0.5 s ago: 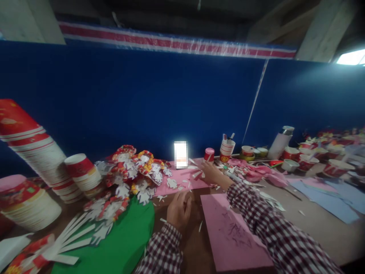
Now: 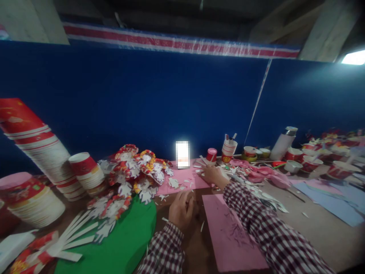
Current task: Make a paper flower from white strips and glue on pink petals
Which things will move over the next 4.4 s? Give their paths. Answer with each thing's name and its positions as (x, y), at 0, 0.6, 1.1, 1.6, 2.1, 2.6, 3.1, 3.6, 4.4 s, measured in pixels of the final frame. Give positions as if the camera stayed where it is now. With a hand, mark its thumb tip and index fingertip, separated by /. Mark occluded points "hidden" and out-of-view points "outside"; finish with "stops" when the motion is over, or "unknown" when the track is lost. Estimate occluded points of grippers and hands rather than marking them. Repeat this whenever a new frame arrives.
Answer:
pink sheet with dark markings: (232, 231) (232, 231) (232, 231) (232, 231) (231, 239) (216, 242) stops
left hand: (191, 198)/(193, 191) (191, 198)/(192, 191) (191, 197)/(192, 190) (188, 195)/(191, 192) (189, 196)/(190, 192) (191, 203)/(194, 201) (190, 205)/(192, 206) (190, 202)/(193, 203) (175, 187)/(176, 187)
right hand: (198, 173)/(201, 167) (197, 181)/(197, 165) (192, 170)/(192, 162) (193, 178)/(191, 178) (205, 246)/(198, 221) (191, 189)/(190, 182) (187, 184)/(186, 183) (177, 182)/(179, 181) (177, 184)/(181, 185)

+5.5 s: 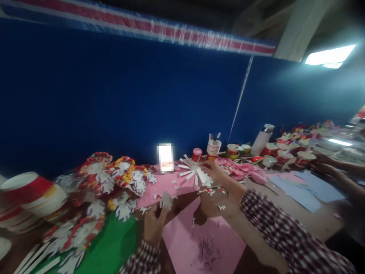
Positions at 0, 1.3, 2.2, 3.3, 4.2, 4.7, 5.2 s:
pink sheet with dark markings: (202, 240) (202, 240) (202, 240) (202, 240) (191, 249) (186, 263) (186, 263)
small white paper cutout: (167, 201) (223, 135) (219, 136) hidden hidden hidden hidden
left hand: (168, 205)/(168, 200) (170, 204)/(169, 202) (171, 205)/(171, 202) (174, 207)/(174, 204) (197, 253)/(193, 245) (194, 248)/(194, 238) (194, 246)/(192, 237)
right hand: (201, 168)/(200, 169) (229, 135)/(228, 135) (222, 136)/(221, 137) (233, 170)/(231, 173) (220, 194)/(216, 189) (199, 188)/(201, 182) (212, 186)/(209, 184)

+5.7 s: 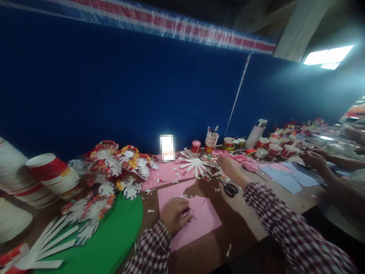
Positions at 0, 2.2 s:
white paper strip flower: (196, 162) (176, 178)
left hand: (193, 215)/(191, 211) (179, 189)/(178, 186)
right hand: (222, 162)/(219, 160) (176, 182)/(179, 184)

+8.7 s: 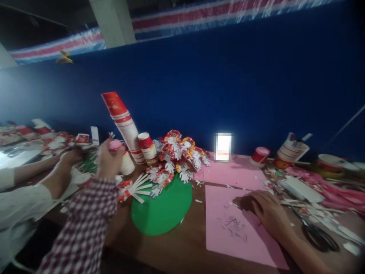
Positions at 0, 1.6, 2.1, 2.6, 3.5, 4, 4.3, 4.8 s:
right hand: (254, 200)/(249, 195) (260, 172)/(256, 171) unknown

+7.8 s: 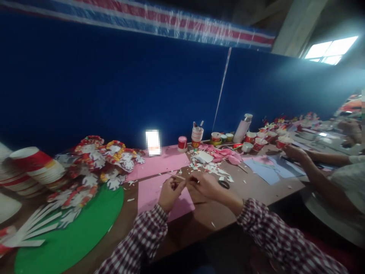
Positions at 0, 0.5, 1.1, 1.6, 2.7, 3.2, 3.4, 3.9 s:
thin wooden stick: (187, 181) (176, 186) (178, 188) (172, 190) (211, 115) (200, 118) stops
left hand: (184, 181)/(183, 177) (179, 181)/(181, 186) (180, 188)/(182, 189) (173, 189)/(174, 190) (177, 188)/(178, 199) (180, 195)/(182, 200) stops
right hand: (191, 181)/(190, 180) (185, 193)/(184, 202) (189, 197)/(189, 205) unknown

